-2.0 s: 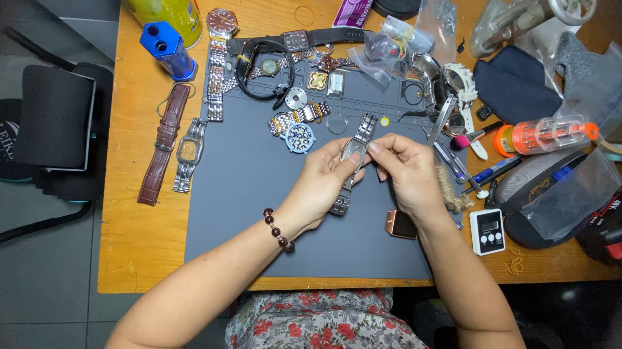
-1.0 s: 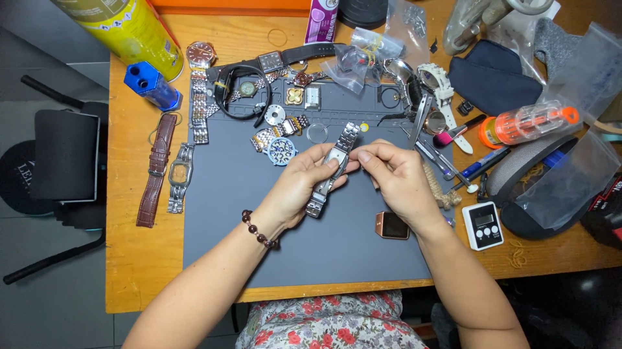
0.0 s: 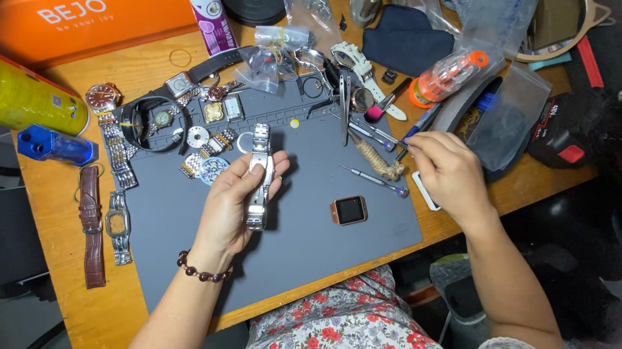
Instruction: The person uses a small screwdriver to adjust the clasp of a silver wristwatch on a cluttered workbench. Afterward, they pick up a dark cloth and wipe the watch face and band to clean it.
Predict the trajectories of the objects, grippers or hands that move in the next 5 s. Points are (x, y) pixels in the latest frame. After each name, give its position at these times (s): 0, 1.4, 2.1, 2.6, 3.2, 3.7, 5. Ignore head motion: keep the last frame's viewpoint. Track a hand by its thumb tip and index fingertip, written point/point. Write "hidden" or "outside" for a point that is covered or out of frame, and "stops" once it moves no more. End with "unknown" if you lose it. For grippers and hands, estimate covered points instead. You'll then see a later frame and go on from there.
silver metal-band wristwatch: (260, 172) (259, 175) (265, 183) (267, 179) (272, 180) stops
small metal screwdriver: (369, 134) (375, 147) (278, 166) (287, 163) (293, 158) (292, 164) hidden
left hand: (258, 164)/(269, 151) (257, 168)/(266, 154) (259, 174)/(271, 153) (258, 171)/(271, 149) (265, 171)/(277, 152) (266, 172)/(277, 153) (270, 170)/(280, 151)
right hand: (411, 144)/(403, 142) (394, 167)/(387, 151) (306, 181)/(283, 161) (315, 174)/(292, 153) (319, 167)/(300, 151) (320, 175)/(299, 158) (305, 172)/(304, 170)

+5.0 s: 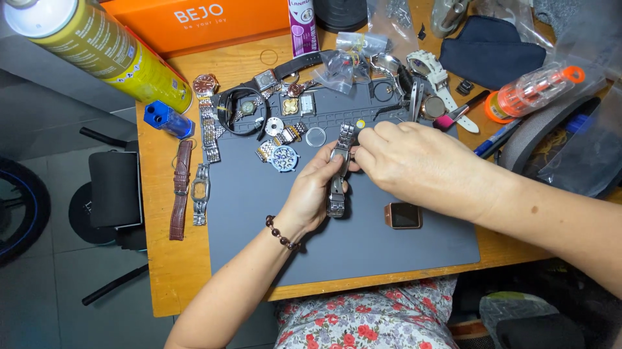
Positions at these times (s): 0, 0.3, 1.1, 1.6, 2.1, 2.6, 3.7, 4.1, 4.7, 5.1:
silver metal-band wristwatch: (339, 166) (339, 165) (338, 164) (340, 164) (340, 166) (339, 165) (324, 161) (340, 171) (301, 168) (327, 189)
small metal screwdriver: hidden hidden hidden hidden hidden hidden (369, 174) (372, 159) (377, 147) (353, 161)
left hand: (338, 156)/(349, 141) (337, 155)/(348, 141) (336, 152)/(349, 140) (338, 157)/(348, 144) (338, 160)/(348, 145) (338, 159)/(349, 144) (312, 153)/(325, 128) (329, 166)/(339, 137) (305, 171)/(298, 178) (332, 194)/(321, 198)
right hand: (374, 159)/(374, 156) (388, 156)/(390, 156) (375, 150)/(377, 145) (380, 147)/(379, 145) (385, 154)/(371, 137) (376, 152)/(367, 146) (351, 185)/(349, 178) (357, 181)/(358, 168) (365, 164)/(363, 157) (351, 166)/(349, 165)

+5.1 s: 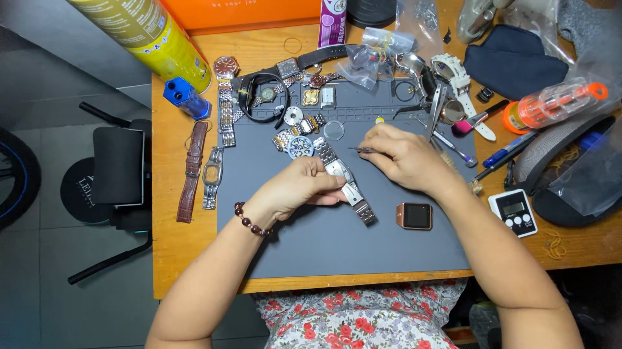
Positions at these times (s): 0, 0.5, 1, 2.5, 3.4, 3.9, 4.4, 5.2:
right hand: (365, 155)/(363, 154) (364, 154)/(363, 154) (369, 149)/(369, 150) (363, 154)/(366, 156) (364, 158)/(363, 156) (370, 148)/(366, 146) (369, 146)/(365, 145) (373, 147)/(374, 146)

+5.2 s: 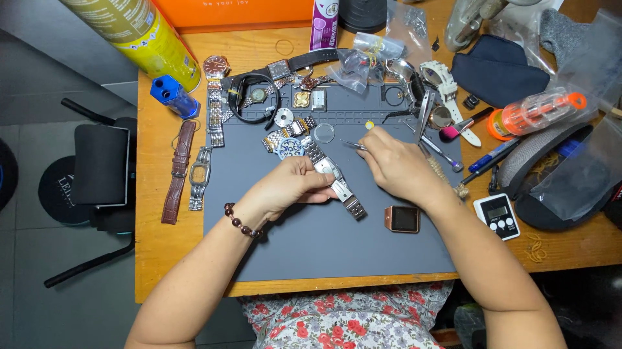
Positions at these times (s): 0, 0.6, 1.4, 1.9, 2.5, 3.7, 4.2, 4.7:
silver metal-band wristwatch: (331, 175) (332, 175) (330, 170) (328, 162) (328, 161) (322, 158) stops
small metal screwdriver: (358, 146) (363, 157) (356, 149) (354, 146) (352, 145) (357, 144) (356, 148) (357, 155)
left hand: (334, 179)/(325, 182) (334, 179)/(325, 183) (332, 174)/(323, 177) (327, 166)/(328, 166) (326, 166)/(329, 163) (326, 165)/(326, 146) stops
right hand: (366, 152)/(366, 151) (369, 154)/(364, 156) (359, 156)/(359, 151) (343, 157)/(339, 160) (342, 157)/(339, 160) (334, 152)/(336, 153) stops

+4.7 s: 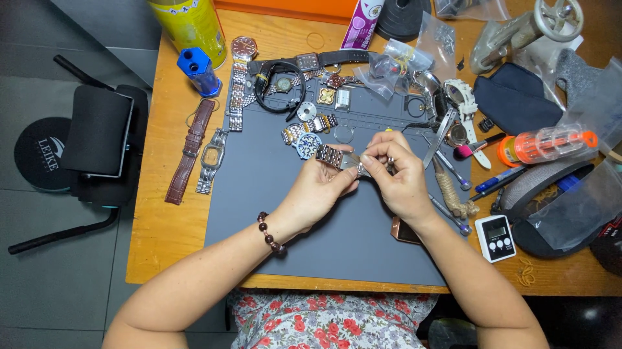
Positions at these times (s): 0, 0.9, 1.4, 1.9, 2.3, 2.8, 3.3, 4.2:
small metal screwdriver: (388, 162) hidden hidden hidden (399, 173) (380, 169) stops
right hand: (361, 158)/(364, 157) (405, 138)/(387, 140) unknown

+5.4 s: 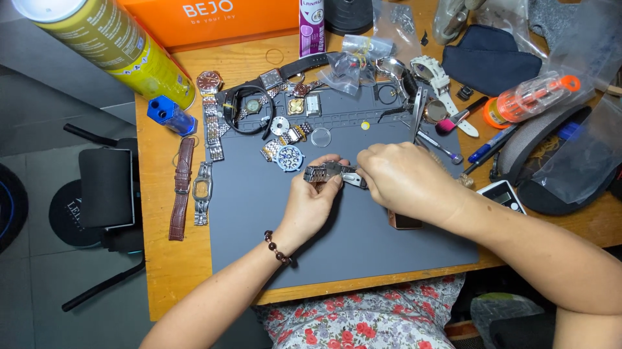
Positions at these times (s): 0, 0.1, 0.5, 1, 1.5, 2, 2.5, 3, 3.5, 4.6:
silver metal-band wristwatch: (334, 173) (335, 173) (333, 172) (333, 171) (333, 172) (335, 172) (339, 175) (342, 177) (371, 181) (303, 140)
small metal screwdriver: (355, 168) (353, 168) (350, 166) (349, 165) (347, 165) (353, 165) (402, 174) (406, 179) (407, 131) (345, 167)
left hand: (338, 178)/(338, 157) (338, 178)/(338, 157) (336, 177)/(336, 156) (337, 177)/(336, 157) (336, 178)/(337, 158) (338, 177)/(338, 156) (343, 178)/(345, 154) (338, 180)/(345, 156) (349, 199)/(369, 173) (309, 149)/(306, 135)
right hand: (368, 165)/(371, 174) (367, 163)/(371, 171) (364, 163)/(369, 172) (367, 162)/(369, 169) (365, 162)/(370, 167) (372, 161)/(375, 163) (369, 192)/(377, 170) (376, 192)/(383, 166) (399, 153)/(388, 133) (351, 168)/(349, 165)

